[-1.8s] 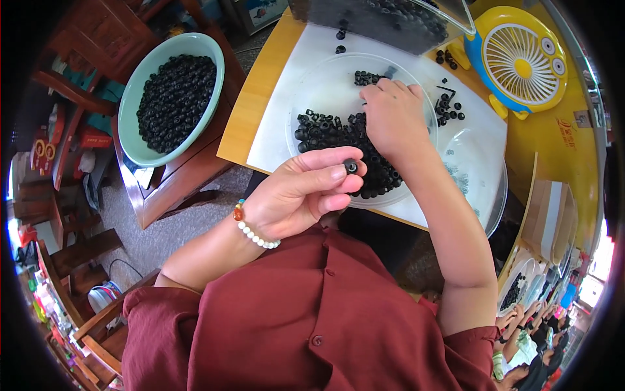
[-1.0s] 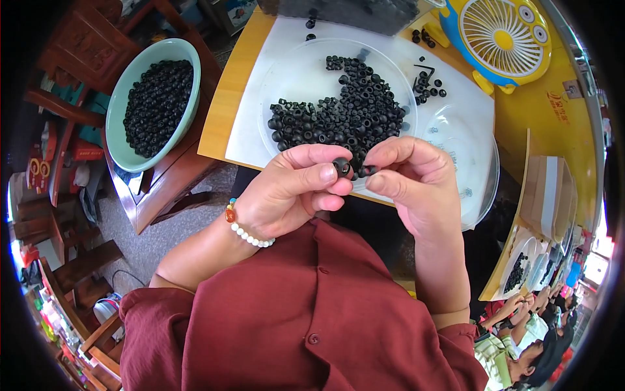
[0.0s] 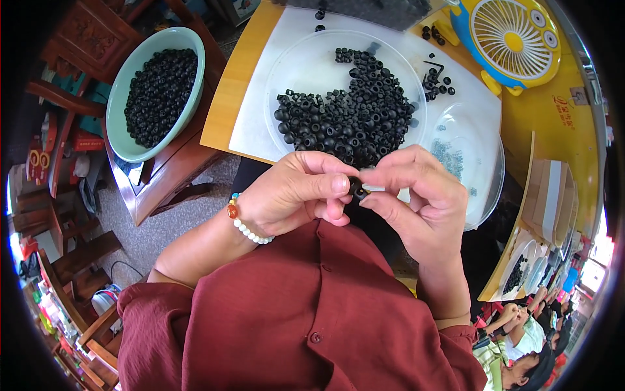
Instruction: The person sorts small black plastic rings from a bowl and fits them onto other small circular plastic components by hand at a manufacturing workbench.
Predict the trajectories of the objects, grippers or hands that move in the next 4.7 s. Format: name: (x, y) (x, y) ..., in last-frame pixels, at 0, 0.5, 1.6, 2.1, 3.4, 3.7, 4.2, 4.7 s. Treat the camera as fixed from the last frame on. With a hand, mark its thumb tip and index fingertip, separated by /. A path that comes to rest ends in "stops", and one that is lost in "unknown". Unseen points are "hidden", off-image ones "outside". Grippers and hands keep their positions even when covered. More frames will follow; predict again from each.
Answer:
round black plastic shell: hidden hidden hidden hidden (358, 159) (358, 176) (361, 195) (328, 169)
small metal spring: hidden hidden hidden (478, 146) (382, 175) (369, 187) hidden hidden
left hand: (341, 173)/(355, 173) (343, 213)/(345, 209) (172, 70)/(168, 56) (337, 62)/(341, 55) (346, 157)/(368, 141) (349, 181)/(361, 160) (352, 199)/(363, 179) (318, 174)/(328, 158)
right hand: (373, 196)/(375, 176) (359, 215)/(356, 203) (454, 145)/(453, 139) (483, 151)/(481, 139) (394, 178)/(395, 165) (380, 192)/(386, 182) (371, 198)/(386, 189) (366, 90)/(364, 85)

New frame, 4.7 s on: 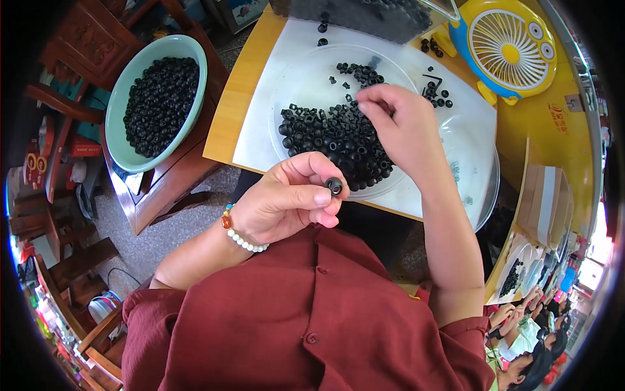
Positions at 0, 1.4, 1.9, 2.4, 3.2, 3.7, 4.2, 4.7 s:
round black plastic shell: (334, 186) (357, 197) (359, 199) (357, 212) (352, 217) (358, 231) (347, 218) hidden
small black plastic ring insert: hidden (367, 206) (368, 202) (363, 217) (358, 224) hidden hidden hidden
left hand: (324, 190)/(335, 175) (341, 193)/(356, 179) unknown
right hand: (369, 106)/(367, 100) (384, 199)/(380, 193) (382, 198)/(382, 188) (368, 217)/(366, 189) (350, 230)/(355, 189) (347, 244)/(360, 213) (345, 227)/(356, 204) (483, 163)/(482, 154)

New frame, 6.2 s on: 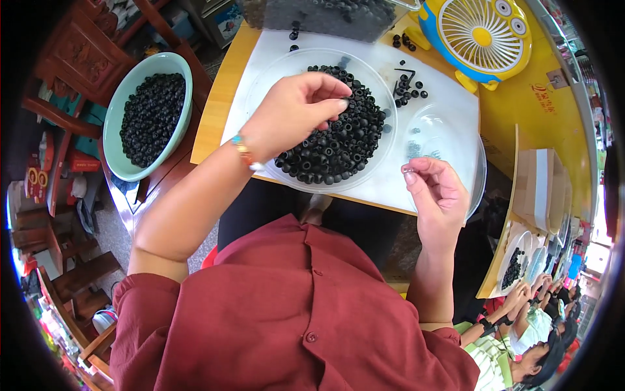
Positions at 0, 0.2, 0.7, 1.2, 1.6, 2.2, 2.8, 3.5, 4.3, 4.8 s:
round black plastic shell: (346, 102) (333, 128) (330, 162) (336, 197) (302, 166) (305, 158) (329, 184) (326, 197) (315, 213) (208, 108)
small metal spring: (407, 170) (385, 171) (341, 183) hidden hidden hidden hidden hidden hidden hidden
small black plastic ring insert: hidden hidden hidden hidden hidden hidden (340, 187) (332, 203) hidden hidden
left hand: (342, 104)/(349, 94) (322, 120)/(339, 114) (314, 155)/(335, 142) (328, 194)/(341, 182) (288, 158)/(307, 150) (292, 157)/(311, 142) (318, 181)/(333, 167) (317, 196)/(333, 181) (309, 199)/(329, 208) (203, 111)/(212, 98)
right hand: (415, 172)/(417, 162) (392, 174)/(395, 159) (351, 182)/(357, 170) (344, 195)/(356, 189) (339, 111)/(339, 110) (350, 108)/(347, 101) (357, 182)/(354, 168) (342, 201)/(343, 178) (324, 221)/(323, 195) (411, 176)/(415, 157)

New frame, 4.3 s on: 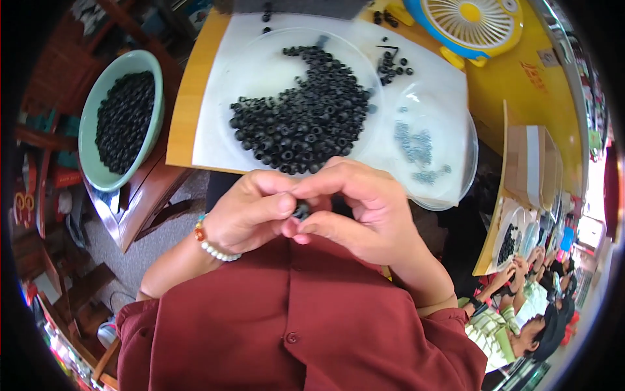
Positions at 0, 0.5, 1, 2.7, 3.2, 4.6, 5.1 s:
round black plastic shell: (301, 210) (176, 106) hidden hidden hidden hidden hidden
round black plastic shell: hidden hidden hidden hidden hidden (318, 163) (322, 185)
small metal spring: hidden hidden hidden (437, 145) (432, 156) (340, 173) hidden
left hand: (293, 197)/(315, 203) (171, 109)/(180, 94) (123, 109)/(121, 99) (325, 111)/(326, 101) (295, 112)/(306, 96) (306, 158)/(323, 144) (315, 183)/(328, 172)
right hand: (311, 218)/(307, 191) (401, 160)/(406, 140) (449, 155)/(450, 143) (444, 149)/(442, 141) (441, 155)/(439, 148) (352, 174)/(355, 166) (330, 186)/(342, 181)

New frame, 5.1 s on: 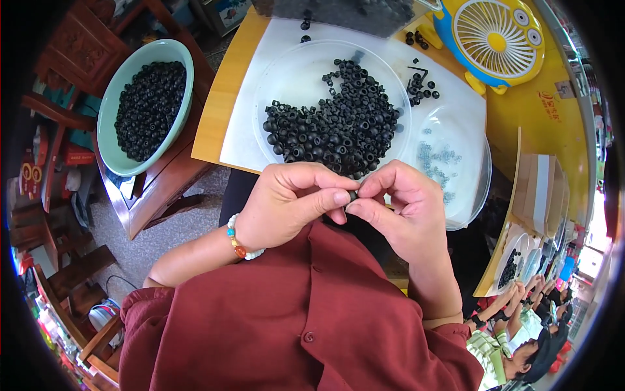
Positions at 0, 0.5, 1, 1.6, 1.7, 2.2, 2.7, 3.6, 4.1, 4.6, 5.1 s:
round black plastic shell: (352, 195) (317, 159) (317, 156) (338, 175) (338, 176) (341, 180) (337, 193) (347, 199) (334, 194) hidden hidden
small black plastic ring insert: hidden hidden (346, 123) (348, 182) (344, 183) (348, 186) (343, 201) hidden hidden hidden hidden
left hand: (345, 193)/(358, 183) (303, 148)/(321, 146) (302, 145)/(324, 141) (321, 164)/(340, 163) (322, 164)/(339, 164) (326, 169)/(341, 164) (327, 190)/(339, 178) (334, 192)/(351, 182) (324, 187)/(337, 182) (130, 88)/(130, 79) (247, 91)/(251, 79)
right hand: (358, 198)/(370, 194) (350, 100)/(353, 99) (355, 125)/(360, 119) (360, 180)/(359, 168) (356, 185)/(358, 173) (360, 186)/(359, 175) (353, 200)/(350, 186) (361, 202)/(355, 203) (347, 198)/(349, 195) (469, 174)/(469, 168) (464, 175)/(465, 170)

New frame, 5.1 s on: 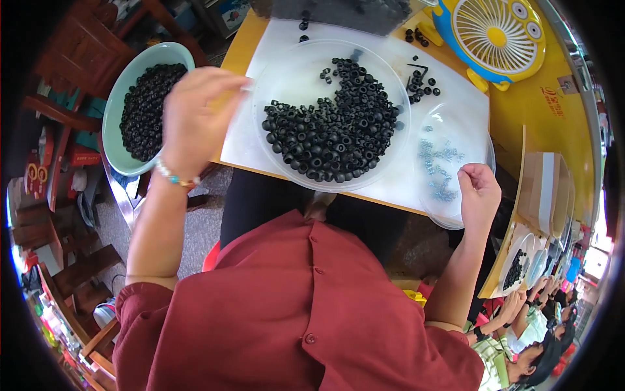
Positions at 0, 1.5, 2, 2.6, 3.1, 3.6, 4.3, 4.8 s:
round black plastic shell: hidden (325, 183) (338, 199) (291, 162) (297, 151) (326, 178) (326, 188) (326, 212)
small black plastic ring insert: hidden hidden hidden hidden hidden (344, 186) (332, 192) hidden
left hand: (242, 92)/(246, 81) (323, 194)/(324, 172) (333, 206)/(335, 191) (279, 161)/(299, 148) (282, 145)/(301, 134) (312, 173)/(329, 161) (315, 181)/(327, 171) (314, 190)/(339, 203)
right hand: (465, 172)/(467, 166) (357, 208)/(361, 188) (352, 206)/(358, 192) (320, 96)/(322, 97) (337, 101)/(328, 92) (356, 188)/(351, 171) (343, 194)/(342, 171) (333, 213)/(327, 196)

